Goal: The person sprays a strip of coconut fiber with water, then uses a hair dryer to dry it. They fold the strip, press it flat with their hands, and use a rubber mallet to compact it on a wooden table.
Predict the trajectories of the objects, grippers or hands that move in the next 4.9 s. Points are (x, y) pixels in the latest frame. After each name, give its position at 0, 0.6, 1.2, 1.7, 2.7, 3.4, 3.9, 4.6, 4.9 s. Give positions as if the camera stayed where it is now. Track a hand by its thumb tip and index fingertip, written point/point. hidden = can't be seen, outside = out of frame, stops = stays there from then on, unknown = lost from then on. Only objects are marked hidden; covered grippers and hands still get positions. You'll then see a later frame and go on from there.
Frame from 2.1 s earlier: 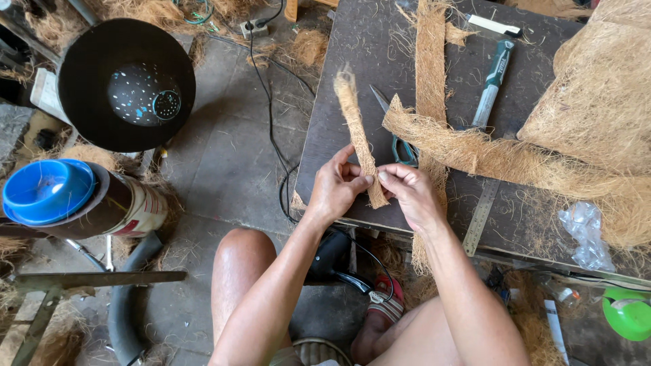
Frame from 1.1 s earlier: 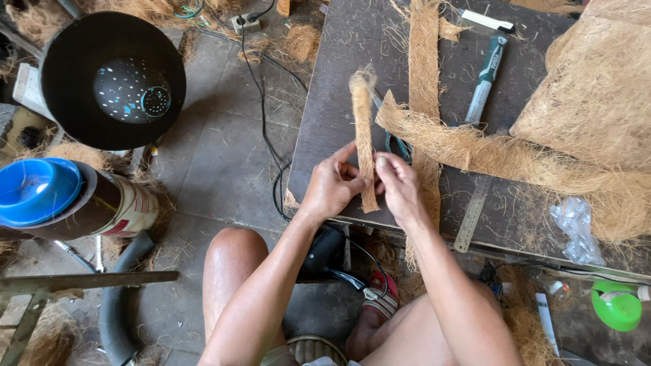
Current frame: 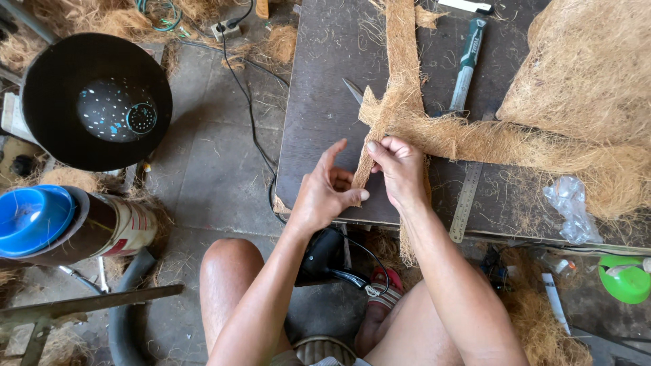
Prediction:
narrow folded coconut fiber strip: (374, 140) (383, 129) (318, 97) (308, 98) (357, 131) (381, 144) (386, 157) (394, 140) (398, 142)
left hand: (368, 197)/(345, 143) (362, 195)/(357, 160) (343, 158)/(344, 150) (343, 157)/(339, 148) (357, 172)/(356, 172) (364, 186)/(363, 188) (363, 193)/(362, 196) (362, 182)/(351, 159) (365, 182)/(351, 152)
right hand: (367, 143)/(370, 153) (377, 133)/(376, 138) (347, 162)/(352, 155) (347, 157)/(346, 153) (358, 156)/(360, 164) (384, 133)/(380, 145) (391, 130)/(382, 130) (394, 136)/(390, 123) (383, 138)/(392, 128)

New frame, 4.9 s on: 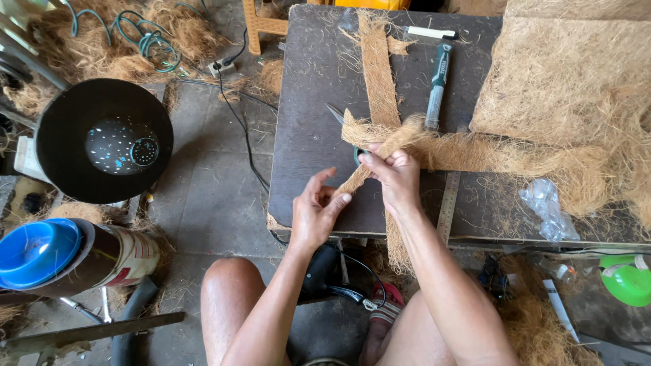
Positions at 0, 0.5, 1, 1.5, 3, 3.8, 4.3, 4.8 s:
narrow folded coconut fiber strip: (376, 159) (371, 151) (352, 147) (324, 174) (305, 141) (298, 134) stops
rubber mallet: (434, 100) (434, 100) (434, 100) (438, 99) (365, 201) (367, 178) (350, 200) (360, 191)
left hand: (349, 197)/(335, 171) (345, 193)/(342, 186) (327, 190)/(327, 188) (308, 193)/(314, 189) (309, 162)/(312, 150) (305, 154)/(306, 144) (305, 151)/(309, 140) (299, 151)/(311, 145)
right hand: (362, 155)/(371, 146) (344, 170)/(351, 155) (371, 147)/(366, 142) (414, 114)/(434, 96) (368, 230)/(361, 181) (368, 201)/(363, 164) (363, 230)/(349, 193) (371, 221)/(364, 183)

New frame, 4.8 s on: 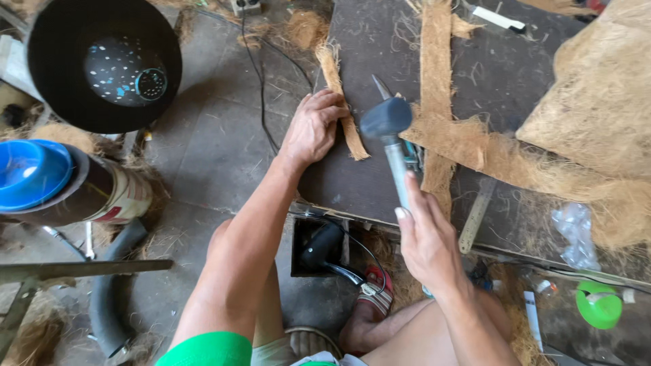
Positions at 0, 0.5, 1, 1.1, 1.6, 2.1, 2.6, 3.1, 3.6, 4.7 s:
narrow folded coconut fiber strip: (341, 104) (341, 110) (342, 120) (343, 123) (343, 126) (343, 130) (346, 135) (354, 143) (353, 147) (343, 161)
rubber mallet: (402, 178) (376, 190) (376, 194) (381, 190) (395, 177) (391, 173) (386, 178) (390, 174) (379, 168) (392, 155)
left hand: (336, 119)/(350, 116) (332, 115)/(349, 102) (337, 115)/(339, 93) (339, 117)/(339, 96) (338, 118)/(338, 98) (329, 109)/(340, 101) (331, 108)/(339, 104) (331, 113)/(336, 99) (326, 111)/(337, 102) (349, 193)/(348, 167)
right hand: (407, 212)/(410, 171) (384, 223)/(375, 184) (384, 228)/(375, 188) (391, 225)/(382, 185) (398, 207)/(399, 167) (398, 206)/(393, 161) (391, 204)/(382, 164) (399, 205)/(390, 164) (390, 195)/(376, 154) (399, 175)/(393, 140)

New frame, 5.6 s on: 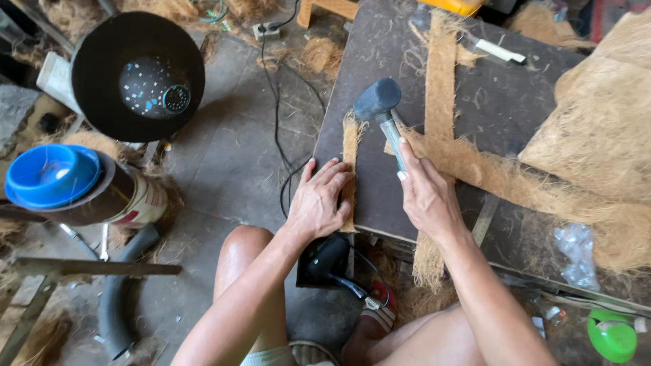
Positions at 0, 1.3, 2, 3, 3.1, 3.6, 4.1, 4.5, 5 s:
narrow folded coconut fiber strip: (349, 173) (354, 154) (353, 141) (358, 136) (355, 138) (359, 136) (356, 139) (360, 138) (347, 146)
rubber mallet: (399, 150) (397, 177) (394, 171) (398, 190) (405, 180) (397, 197) (405, 193) (400, 196) (458, 158)
left hand: (348, 202)/(354, 176) (344, 178)/(325, 144) (339, 182)/(341, 177) (354, 143)/(365, 127) (355, 142)/(364, 124) (360, 149)/(364, 125) (357, 149)/(361, 125) (362, 150)/(364, 125) (353, 154)/(343, 127)
right hand: (402, 174)/(398, 141) (409, 201)/(397, 168) (405, 197)/(400, 162) (415, 212)/(394, 180) (424, 206)/(411, 173) (418, 218)/(397, 190) (423, 215)/(402, 188) (422, 224)/(397, 190) (453, 170)/(463, 145)

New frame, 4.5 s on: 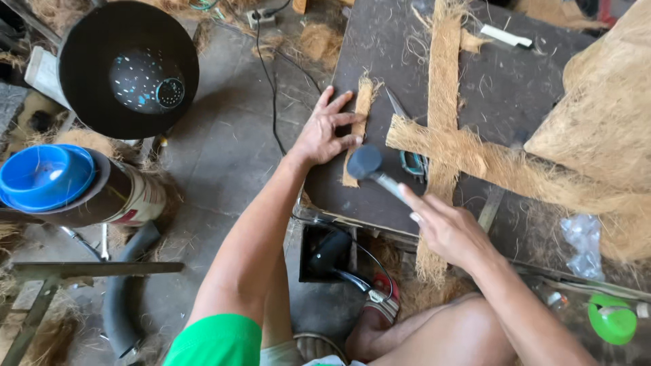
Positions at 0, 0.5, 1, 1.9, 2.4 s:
narrow folded coconut fiber strip: (358, 132) (345, 140) (355, 132) (359, 136) (362, 141)
rubber mallet: (401, 193) (461, 152) (479, 152) (484, 160) (484, 160)
left hand: (360, 144)/(362, 118) (351, 149)/(340, 120) (347, 159)/(338, 147) (357, 135)/(348, 143) (369, 145)/(360, 150)
right hand: (424, 221)/(398, 187) (456, 165)/(466, 138) (464, 163)/(466, 145) (409, 152)/(403, 160) (415, 150)/(426, 129)

